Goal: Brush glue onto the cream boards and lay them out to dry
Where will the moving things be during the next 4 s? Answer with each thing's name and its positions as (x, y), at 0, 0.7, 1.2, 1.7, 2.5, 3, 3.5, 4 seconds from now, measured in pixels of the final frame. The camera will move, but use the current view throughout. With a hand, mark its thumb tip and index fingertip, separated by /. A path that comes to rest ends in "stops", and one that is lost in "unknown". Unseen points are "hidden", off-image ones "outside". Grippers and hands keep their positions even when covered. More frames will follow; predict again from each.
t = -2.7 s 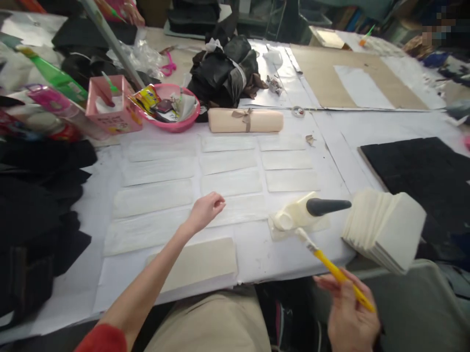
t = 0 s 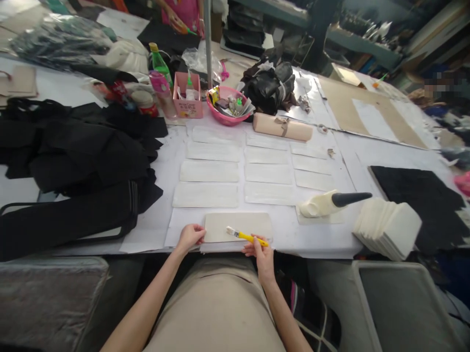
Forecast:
yellow-handled glue brush: (248, 237) (277, 244) (254, 236) (222, 224) (259, 226) (238, 230) (224, 241) (225, 229)
right hand: (256, 237)/(253, 235) (278, 247)/(278, 244) (259, 238)/(258, 236) (228, 223)/(227, 223) (265, 227)/(264, 227) (245, 232)/(244, 229) (229, 240)/(227, 240) (232, 230)/(230, 230)

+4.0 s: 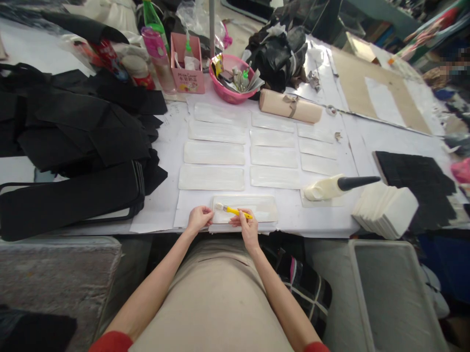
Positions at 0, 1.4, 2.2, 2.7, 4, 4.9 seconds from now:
yellow-handled glue brush: (235, 211) (277, 225) (263, 213) (279, 209) (293, 220) (333, 195)
right hand: (243, 212)/(240, 212) (284, 230)/(280, 227) (269, 215)/(266, 214) (287, 215)/(283, 212) (296, 224)/(293, 220) (329, 198)/(330, 194)

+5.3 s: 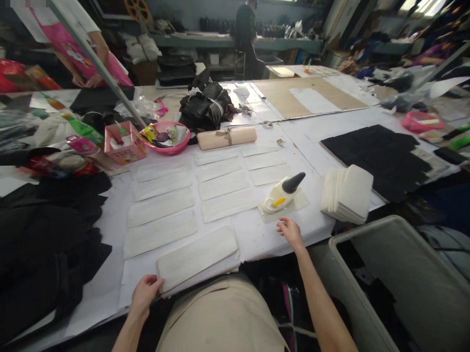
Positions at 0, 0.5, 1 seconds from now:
long cream board: (198, 256) (202, 256) (221, 254)
left hand: (165, 276)/(159, 278) (172, 279)/(169, 277) (191, 271)/(190, 265)
right hand: (278, 224)/(277, 221) (238, 239)/(237, 237) (262, 245)/(258, 242)

